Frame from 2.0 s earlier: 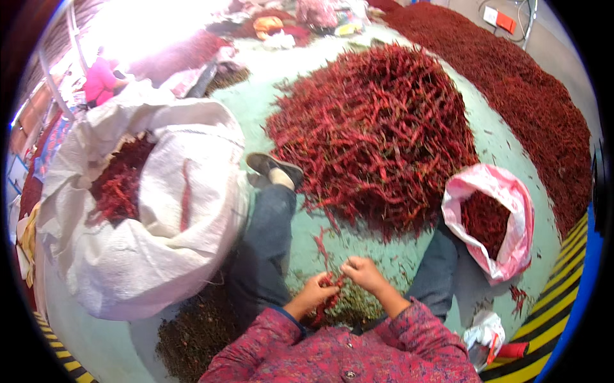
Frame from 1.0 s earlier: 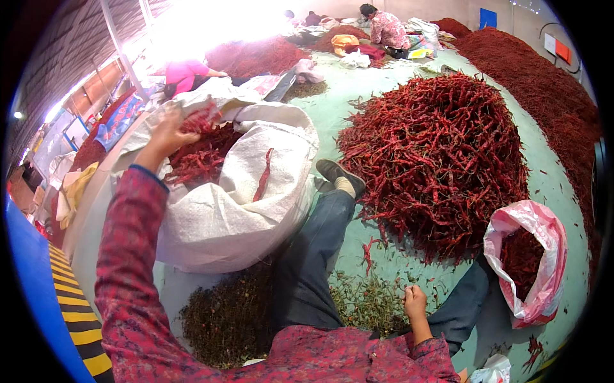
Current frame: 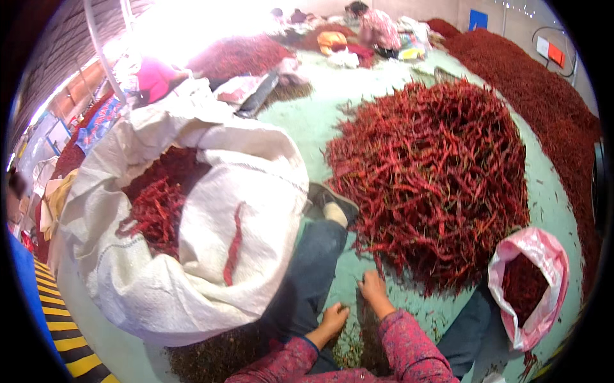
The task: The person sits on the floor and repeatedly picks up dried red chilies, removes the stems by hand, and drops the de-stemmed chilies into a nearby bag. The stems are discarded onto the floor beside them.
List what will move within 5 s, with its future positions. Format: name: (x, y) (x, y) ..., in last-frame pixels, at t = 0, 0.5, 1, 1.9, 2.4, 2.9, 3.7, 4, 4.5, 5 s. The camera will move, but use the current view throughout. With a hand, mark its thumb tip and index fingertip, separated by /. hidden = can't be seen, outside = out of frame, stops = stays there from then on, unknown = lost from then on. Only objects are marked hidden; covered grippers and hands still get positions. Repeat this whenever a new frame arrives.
left hand: (347, 309)/(346, 309) (353, 304)/(358, 308) (360, 311)/(360, 316) (365, 326)/(358, 328) (358, 313)/(359, 310) (365, 326)/(361, 327) (358, 310)/(362, 313) (362, 314)/(365, 319) (360, 313)/(358, 316) (359, 310)/(358, 308)
right hand: (360, 283)/(366, 276) (355, 306)/(356, 304) (365, 308)/(366, 310) (368, 316)/(373, 319) (362, 313)/(366, 312) (370, 325)/(371, 321) (357, 332)/(361, 331) (369, 311)/(369, 313) (359, 304)/(365, 302) (479, 292)/(476, 294)

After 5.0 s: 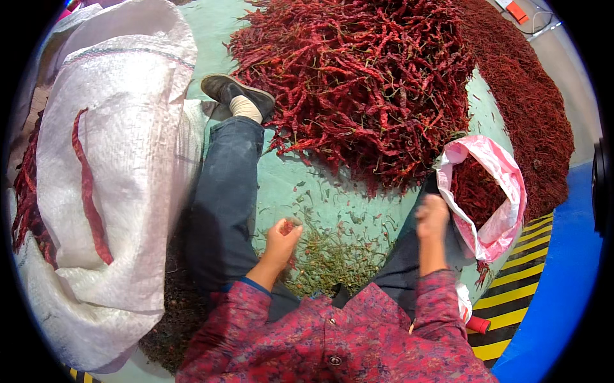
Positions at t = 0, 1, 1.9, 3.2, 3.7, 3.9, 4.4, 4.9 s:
bunch of dried red chilies: (291, 251) (295, 258) (300, 255) (308, 256) (306, 260) (308, 255) (299, 253) (302, 258)
left hand: (300, 228)/(298, 226) (305, 227)/(305, 232) (301, 239)/(307, 224) (310, 241)/(305, 241) (317, 252)/(315, 252) (319, 257)/(314, 259) (303, 234)/(301, 231) (309, 241)/(311, 236)
right hand: (432, 197)/(430, 199) (310, 239)/(311, 237) (304, 233)/(305, 221) (311, 225)/(314, 233) (323, 234)/(317, 239) (329, 234)/(323, 241) (319, 224)/(322, 217) (313, 234)/(316, 234)

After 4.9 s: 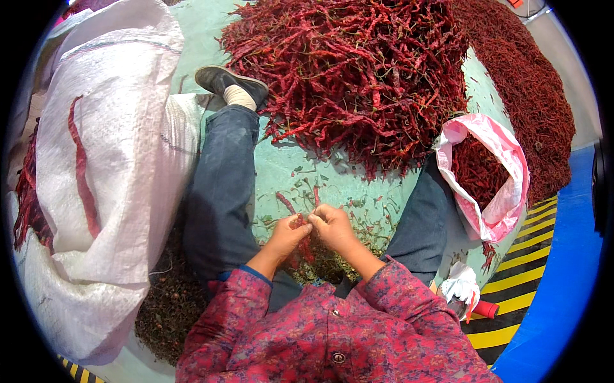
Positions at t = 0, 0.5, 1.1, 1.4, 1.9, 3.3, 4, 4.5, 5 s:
bunch of dried red chilies: (303, 244) (302, 247) (303, 236) (302, 236) (304, 236) (297, 248) (272, 233) (267, 233) (260, 270)
short straight dried red chili: (317, 195) (317, 195) (317, 195) (317, 195) (317, 195) (423, 190) hidden hidden hidden
pile of green chili stems: (322, 263) (322, 263) (322, 263) (322, 263) (322, 263) (322, 263) (322, 263) (322, 263) (286, 251)
left hand: (309, 226)/(311, 221) (312, 228)/(313, 225) (314, 235)/(313, 227) (311, 235)/(309, 234) (316, 233)/(316, 233) (309, 236)/(306, 232) (268, 213)/(268, 212) (254, 212)/(254, 210) (241, 250)/(243, 243)
right hand: (313, 219)/(315, 218) (329, 207)/(332, 205) (316, 230)/(316, 227) (316, 231)/(318, 227) (322, 229)/(315, 227) (423, 191)/(420, 191) (349, 203)/(353, 202) (394, 217)/(394, 200) (266, 259)/(256, 246)

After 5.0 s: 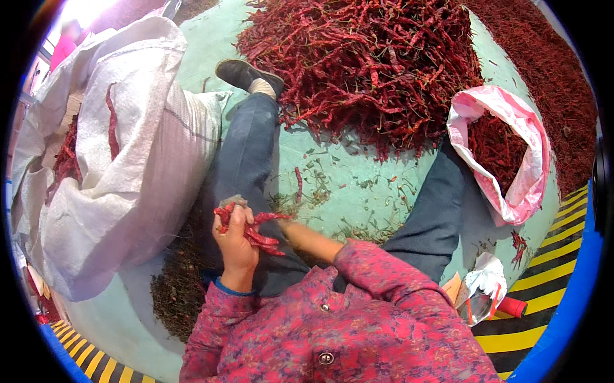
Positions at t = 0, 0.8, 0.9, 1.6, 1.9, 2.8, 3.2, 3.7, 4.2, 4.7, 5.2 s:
bunch of dried red chilies: (253, 230) (295, 212) (298, 202) (302, 203) (303, 201) (304, 207) (306, 212) (306, 210) (302, 200) (307, 208) (313, 207)
loose cluster of dried red chilies: hidden hidden hidden (314, 145) (325, 168) (336, 169) stops
left hand: (236, 209)/(239, 204) (293, 184)/(292, 184) (291, 180)/(292, 179) (297, 181)/(297, 183) (298, 178)/(300, 179) (308, 187)/(312, 186) (318, 189)/(320, 183) (309, 185)/(310, 180) (301, 179)/(300, 173) (319, 196)/(319, 190) (316, 199)/(315, 193)
right hand: (279, 238)/(270, 225) (301, 195)/(300, 190) (304, 173)/(302, 163) (328, 154)/(321, 149) (349, 182)/(342, 171) (330, 164)/(337, 165) (325, 185)/(324, 186) (324, 187)/(323, 197) (319, 165)/(324, 163) (331, 209)/(329, 210) (341, 194)/(338, 197)

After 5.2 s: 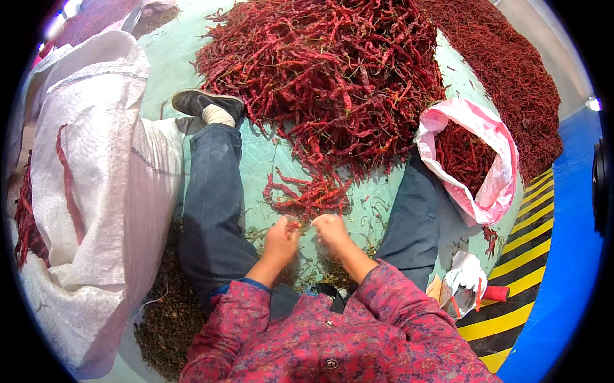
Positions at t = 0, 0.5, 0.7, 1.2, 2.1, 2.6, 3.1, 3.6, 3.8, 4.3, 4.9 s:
bunch of dried red chilies: (292, 237) (279, 236) (280, 244) (303, 251) (296, 274) (287, 257) (307, 267) (299, 269) stops
left hand: (294, 229)/(291, 224) (280, 217)/(277, 212) (283, 224)/(280, 217) (309, 249)/(304, 242) (300, 251)/(300, 252) (287, 239)/(283, 236) (316, 261)/(314, 250) (305, 253)/(299, 252) stops
right hand: (318, 220)/(314, 223) (339, 216)/(336, 219) (297, 220)/(299, 226) (315, 253)/(315, 248) (313, 246)/(312, 250) (330, 224)/(336, 224) (314, 233)/(308, 239) (308, 248)/(306, 241) (312, 243)/(310, 242) (314, 245)/(314, 244) (329, 236)/(328, 237)

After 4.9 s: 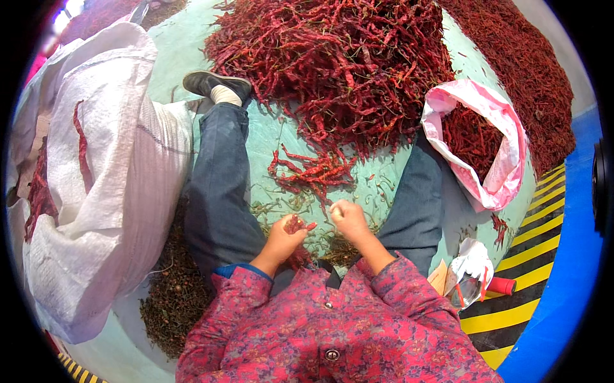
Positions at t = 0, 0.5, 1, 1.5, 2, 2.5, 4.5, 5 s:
bunch of dried red chilies: (297, 244) (294, 237) (294, 238) (291, 245) (286, 234) (286, 229) (243, 235) hidden
left hand: (307, 230)/(304, 227) (300, 221)/(297, 213) (289, 216)/(300, 212) (289, 222)/(300, 219) (282, 214)/(285, 212) (281, 212)/(283, 209) (250, 203)/(240, 184) unknown
right hand: (331, 211)/(331, 213) (323, 202)/(330, 199) (313, 228)/(314, 232) (303, 210)/(303, 212) (336, 213)/(337, 211) (409, 183)/(405, 182) (351, 207)/(350, 206) (349, 207)/(348, 208)

